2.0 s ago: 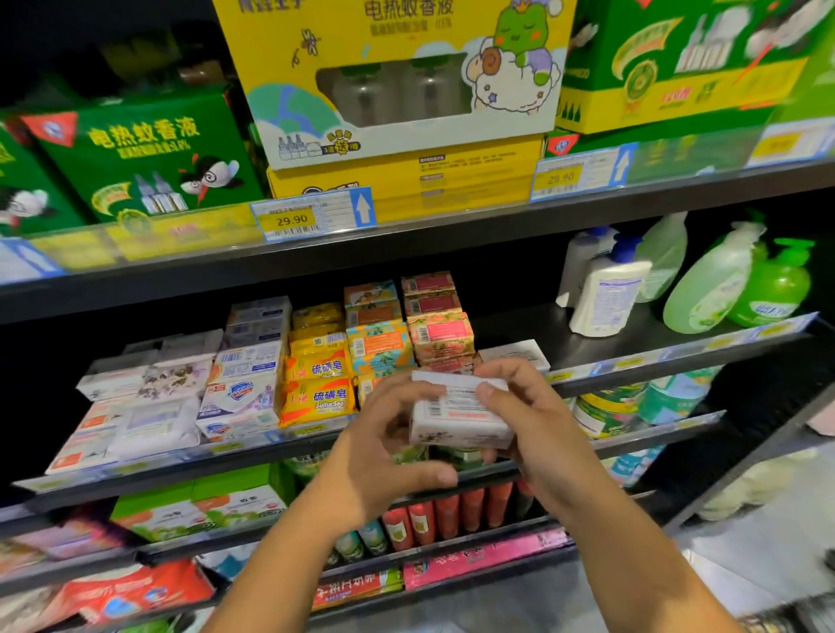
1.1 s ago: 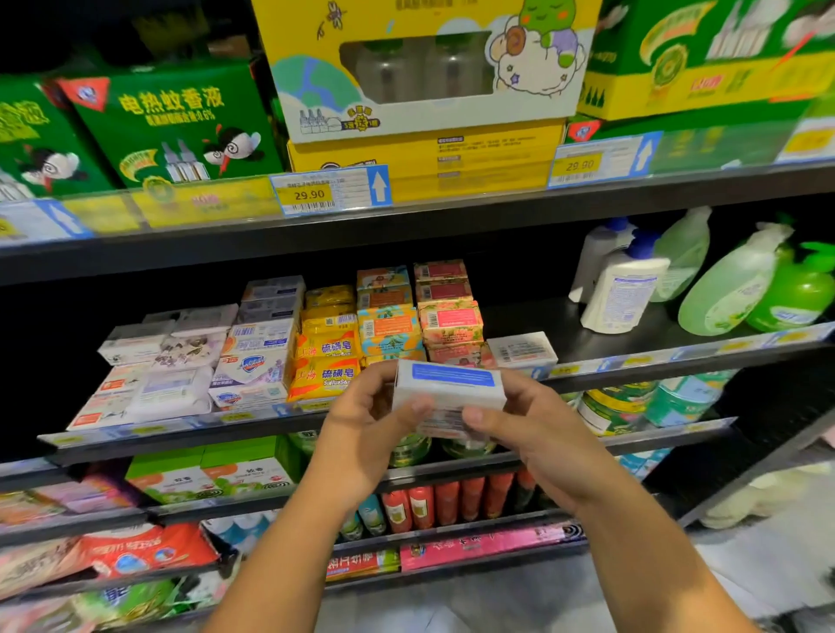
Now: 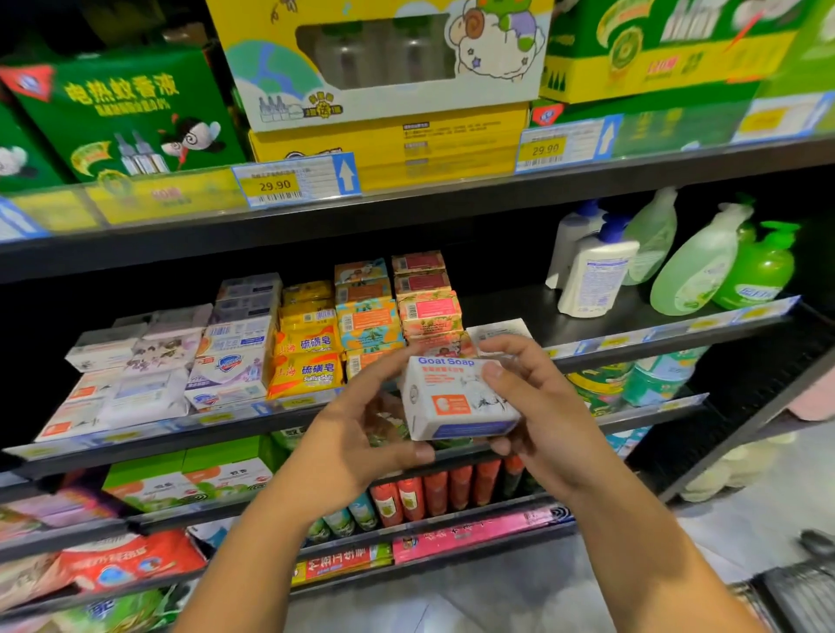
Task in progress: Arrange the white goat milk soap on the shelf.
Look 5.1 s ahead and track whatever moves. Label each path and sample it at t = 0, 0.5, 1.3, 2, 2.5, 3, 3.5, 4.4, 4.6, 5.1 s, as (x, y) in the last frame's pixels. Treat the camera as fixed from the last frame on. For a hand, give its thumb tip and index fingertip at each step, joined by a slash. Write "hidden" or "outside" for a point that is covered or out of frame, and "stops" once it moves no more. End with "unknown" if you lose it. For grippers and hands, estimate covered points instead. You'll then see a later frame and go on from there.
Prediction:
white Goat Soap box: (459, 397) (416, 388) (429, 402) (381, 431) (254, 352) (133, 369) (52, 389) (99, 371) (97, 370) (89, 373)
left hand: (439, 449)/(419, 343) (415, 407)/(388, 355) (434, 438)/(424, 368) (349, 396)/(351, 419) (220, 360)/(225, 334) (136, 407)/(119, 332) (41, 390)/(49, 385) (82, 388)/(92, 360) (88, 386)/(92, 361) (161, 382)/(177, 362)
right hand: (484, 366)/(473, 354) (424, 438)/(423, 377) (416, 431)/(432, 355) (395, 394)/(401, 421) (268, 319)/(266, 321) (128, 368)/(129, 328) (106, 395)/(126, 344) (104, 395)/(145, 345) (112, 397)/(144, 346) (263, 362)/(264, 341)

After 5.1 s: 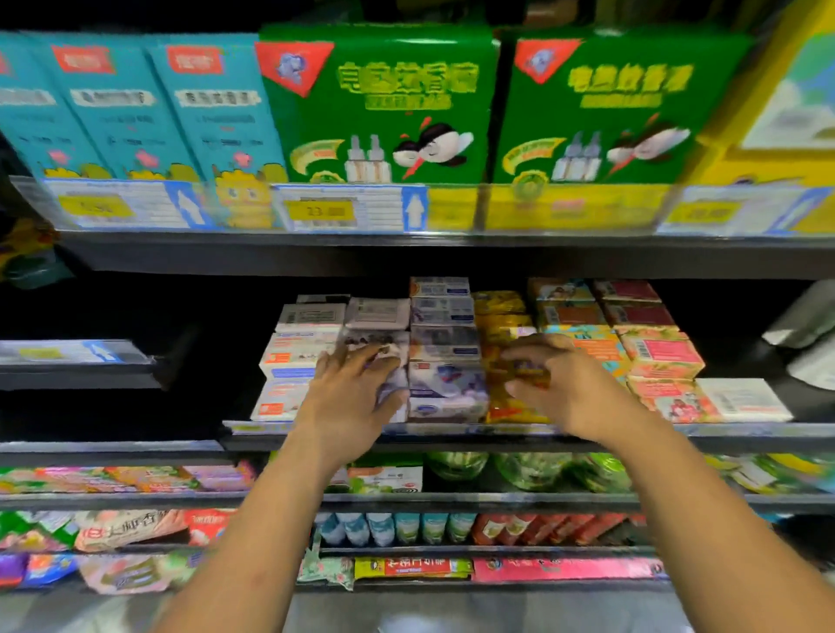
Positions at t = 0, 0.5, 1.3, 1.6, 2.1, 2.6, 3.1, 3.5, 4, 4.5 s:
white Goat Soap box: (741, 401) (716, 399) (749, 391) (813, 389) (803, 438) outside outside (810, 446) outside outside
left hand: (401, 388)/(390, 361) (650, 396)/(629, 346) (698, 391)/(702, 344) (744, 415)/(792, 339) (783, 457)/(797, 399) (804, 467)/(802, 412) (785, 477)/(804, 411) outside (834, 499)/(799, 410) (808, 394)/(738, 365)
right hand: (500, 384)/(493, 358) (728, 405)/(735, 369) (760, 399)/(766, 370) outside outside/(778, 408) outside outside (758, 493)/(763, 441) outside outside

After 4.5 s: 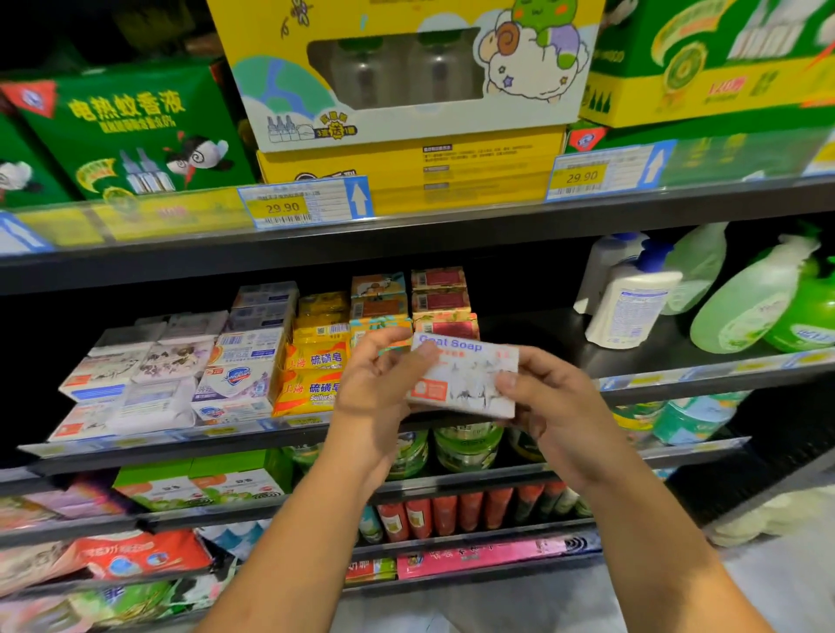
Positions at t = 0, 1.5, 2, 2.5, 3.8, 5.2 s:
white Goat Soap box: (100, 376) hidden hidden hidden (81, 385) (87, 360)
white Goat Soap box: (463, 376) (519, 357) (507, 370) (518, 368) stops
white Goat Soap box: (127, 339) (127, 339) (127, 339) (127, 339) (120, 346) (189, 333)
left hand: (440, 352)/(413, 334) (469, 372)/(451, 315) (478, 378)/(448, 315) (385, 351)/(388, 323) (88, 394)/(62, 371) (114, 387)/(90, 363)
right hand: (485, 383)/(481, 360) (523, 369)/(524, 330) (502, 353)/(496, 345) (484, 349)/(480, 333) (97, 379)/(133, 325) (205, 369)/(210, 317)

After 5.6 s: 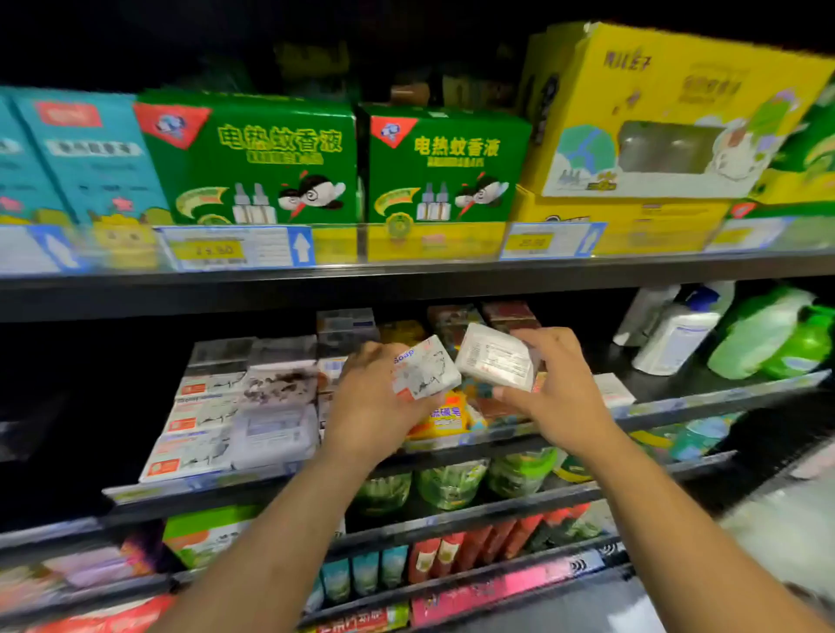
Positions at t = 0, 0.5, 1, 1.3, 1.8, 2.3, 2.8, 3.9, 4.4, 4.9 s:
white Goat Soap box: (424, 369) (553, 352) (552, 349) (549, 348) (591, 322) (571, 342) stops
white Goat Soap box: (497, 358) (630, 353) (578, 361) (577, 364) (584, 362) stops
left hand: (446, 398)/(415, 358) (565, 369)/(531, 323) (561, 364)/(531, 322) (554, 365)/(525, 322) (600, 339)/(575, 305) (578, 345)/(563, 321) (592, 375)/(582, 342) (226, 437)/(192, 417) (212, 420)/(201, 399) (215, 412)/(195, 401)
right hand: (495, 393)/(508, 335) (637, 382)/(635, 335) (598, 380)/(578, 342) (596, 388)/(573, 347) (602, 392)/(600, 339) (604, 390)/(591, 351) (601, 388)/(595, 339) (318, 405)/(314, 371) (214, 390)/(220, 348) (224, 388)/(196, 326)

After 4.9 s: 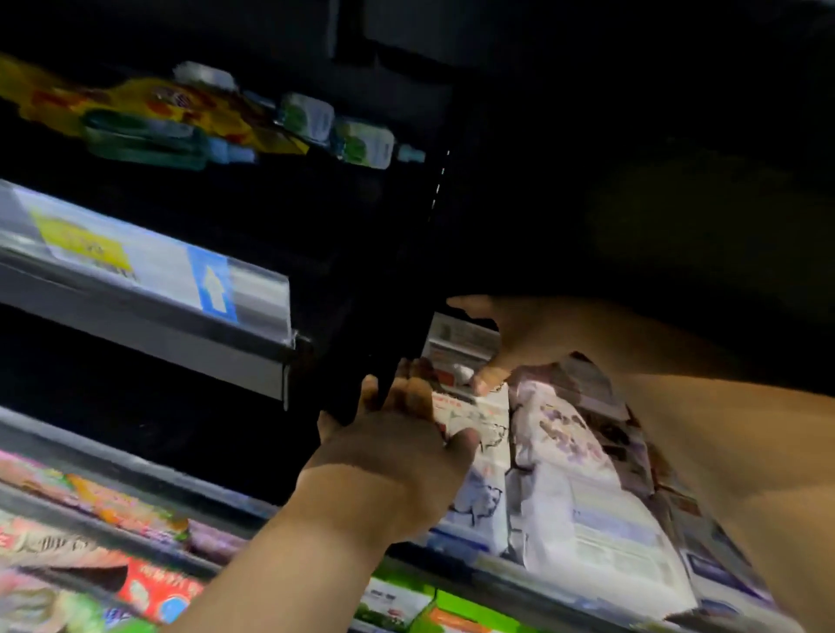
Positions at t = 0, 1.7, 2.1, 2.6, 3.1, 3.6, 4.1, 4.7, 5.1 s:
white Goat Soap box: (463, 341) (618, 393) (606, 398) (665, 438) outside outside outside outside outside
white Goat Soap box: (457, 377) (464, 376) (477, 359) (483, 387) outside outside outside outside outside
left hand: (468, 427)/(423, 391) (464, 428)/(458, 369) (468, 400)/(476, 315) (512, 423)/(458, 345) outside/(834, 467) outside outside outside outside
right hand: (472, 393)/(452, 293) (571, 484)/(578, 356) (587, 458)/(618, 360) (655, 528)/(644, 412) outside outside outside outside outside

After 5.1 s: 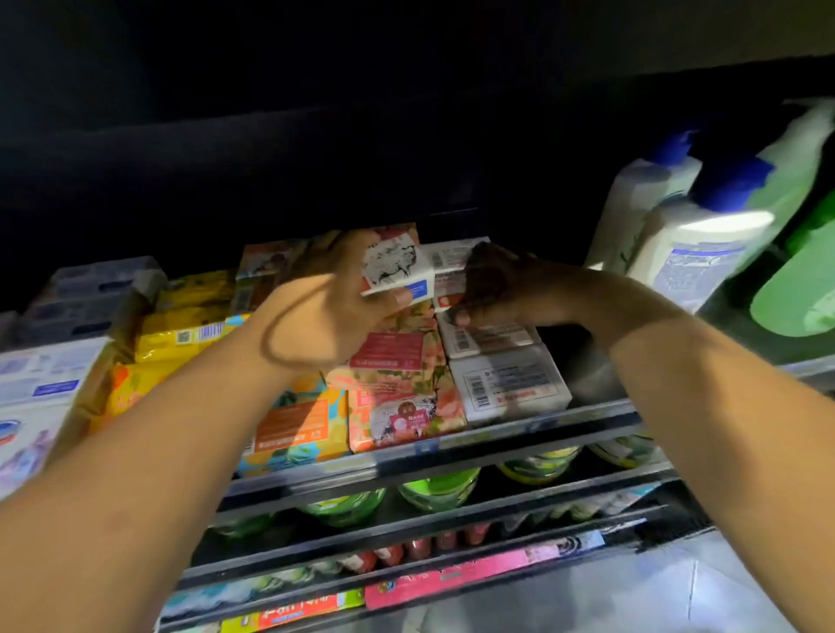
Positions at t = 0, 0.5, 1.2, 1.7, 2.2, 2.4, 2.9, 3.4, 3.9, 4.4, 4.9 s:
white Goat Soap box: (395, 268) (474, 217) (459, 241) stops
white Goat Soap box: outside outside outside outside outside outside outside outside outside (368, 394) (526, 295)
white Goat Soap box: outside outside outside outside outside outside outside outside outside (131, 409) (404, 340)
left hand: (406, 289)/(375, 229) (478, 241)/(461, 189) (340, 325)/(342, 278) outside outside outside outside outside outside (106, 479)/(130, 338) (392, 416)/(356, 338)
right hand: (453, 318)/(452, 255) (472, 362)/(537, 277) (439, 349)/(450, 306) outside outside outside outside outside outside (309, 468)/(366, 349) (537, 337)/(535, 286)

